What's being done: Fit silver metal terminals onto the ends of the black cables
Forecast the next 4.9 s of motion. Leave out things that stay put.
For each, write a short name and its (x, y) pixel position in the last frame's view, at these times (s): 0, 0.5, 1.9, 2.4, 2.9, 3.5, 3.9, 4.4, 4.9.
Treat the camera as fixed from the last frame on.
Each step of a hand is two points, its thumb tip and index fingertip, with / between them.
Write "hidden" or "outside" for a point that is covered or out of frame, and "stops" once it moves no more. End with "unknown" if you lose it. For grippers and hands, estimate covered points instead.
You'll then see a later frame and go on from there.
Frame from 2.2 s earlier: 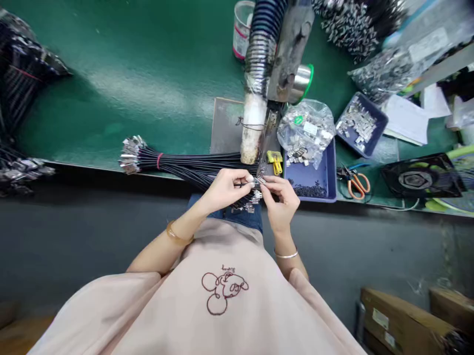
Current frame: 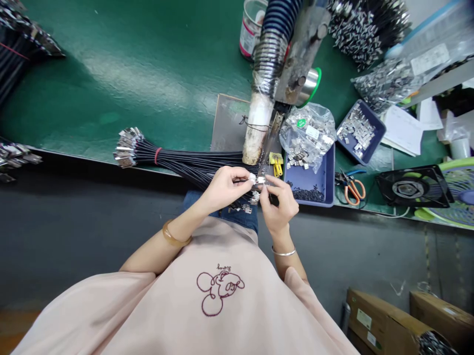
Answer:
left hand: (254, 184)/(252, 190) (255, 180)/(254, 186) (253, 182)/(254, 189) (253, 184)/(254, 191) (253, 180)/(252, 188) (253, 181)/(254, 188) (253, 183)/(253, 191) (253, 184)/(253, 186) (255, 180)/(255, 180)

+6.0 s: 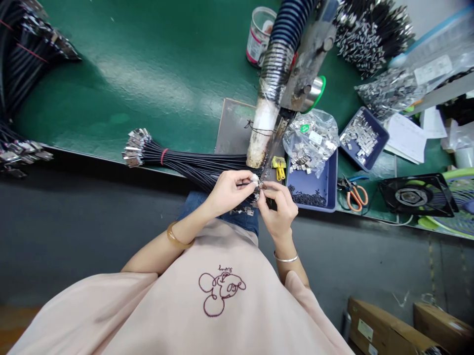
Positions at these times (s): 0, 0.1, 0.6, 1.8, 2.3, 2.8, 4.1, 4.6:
left hand: (256, 185)/(257, 188) (257, 185)/(257, 190) (248, 195)/(250, 199) (253, 191)/(250, 192) (253, 192)/(249, 193) (251, 195)/(247, 196) (259, 184)/(257, 187) (259, 184)/(256, 187)
right hand: (263, 193)/(261, 196) (263, 194)/(261, 197) (273, 193)/(273, 195) (302, 188)/(302, 190) (264, 188)/(259, 193) (259, 189)/(257, 199) (264, 187)/(266, 192) (263, 187)/(264, 192)

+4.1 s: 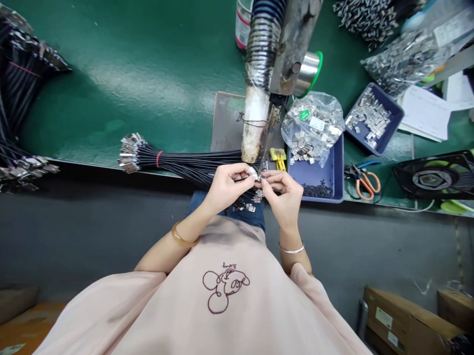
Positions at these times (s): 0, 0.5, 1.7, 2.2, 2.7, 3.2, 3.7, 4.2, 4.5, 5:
left hand: (256, 180)/(255, 183) (257, 179)/(255, 183) (253, 187)/(253, 193) (257, 179)/(257, 184) (255, 184)/(256, 188) (246, 188)/(246, 193) (249, 183)/(253, 183) (255, 187)/(251, 191) (255, 187)/(251, 190) (254, 185)/(254, 188)
right hand: (263, 182)/(265, 187) (262, 182)/(264, 187) (267, 194)/(266, 197) (264, 183)/(266, 188) (264, 188)/(265, 194) (317, 171)/(319, 172) (307, 173)/(309, 177) (267, 188)/(265, 189) (272, 188)/(271, 190) (269, 191)/(269, 190)

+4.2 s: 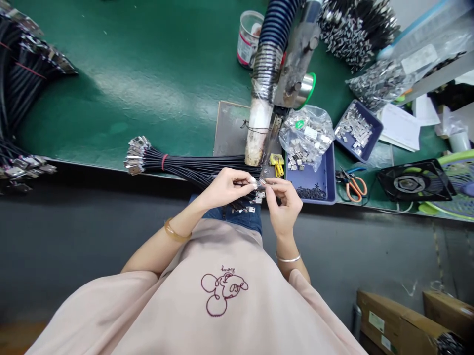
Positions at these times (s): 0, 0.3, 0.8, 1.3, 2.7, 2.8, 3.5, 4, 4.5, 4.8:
left hand: (257, 188)/(253, 192) (257, 188)/(253, 192) (256, 187)/(255, 190) (256, 184)/(253, 190) (256, 183)/(256, 189) (255, 182)/(256, 189) (256, 181)/(258, 186) (255, 185)/(258, 188) (255, 183)/(255, 184) (257, 180)/(256, 182)

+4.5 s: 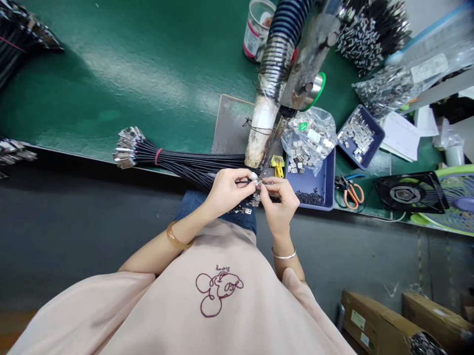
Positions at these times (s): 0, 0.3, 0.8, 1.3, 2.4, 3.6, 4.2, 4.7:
left hand: (254, 185)/(254, 186) (256, 182)/(255, 184) (254, 187)/(253, 187) (249, 196)/(247, 203) (251, 192)/(251, 198) (252, 188)/(249, 193) stops
right hand: (263, 186)/(262, 190) (262, 186)/(261, 190) (263, 193)/(262, 196) (261, 190)/(265, 194) (295, 185)/(294, 187) (281, 190)/(283, 191) (260, 190)/(260, 191) (261, 190)/(260, 191)

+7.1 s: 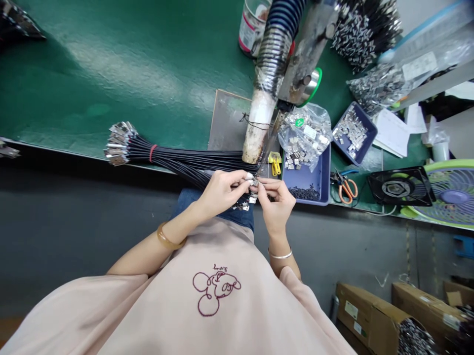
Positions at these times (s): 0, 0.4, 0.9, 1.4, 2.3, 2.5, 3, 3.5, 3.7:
small yellow sponge: (275, 162) (275, 162) (275, 162) (275, 162) (275, 162) (275, 162) (274, 162) (265, 176) (271, 178)
left hand: (249, 183)/(251, 186) (252, 180)/(253, 182) (252, 178)/(252, 181) (252, 182)/(253, 186) (252, 180)/(252, 185) (252, 183)/(253, 188) (233, 173)/(230, 181) (227, 161)/(231, 162) (227, 163)/(231, 164)
right hand: (258, 185)/(259, 189) (260, 182)/(261, 185) (260, 179)/(261, 184) (260, 186)/(260, 189) (260, 185)/(258, 189) (266, 185)/(265, 185) (280, 164)/(283, 172) (263, 184)/(274, 193) (267, 184)/(276, 195)

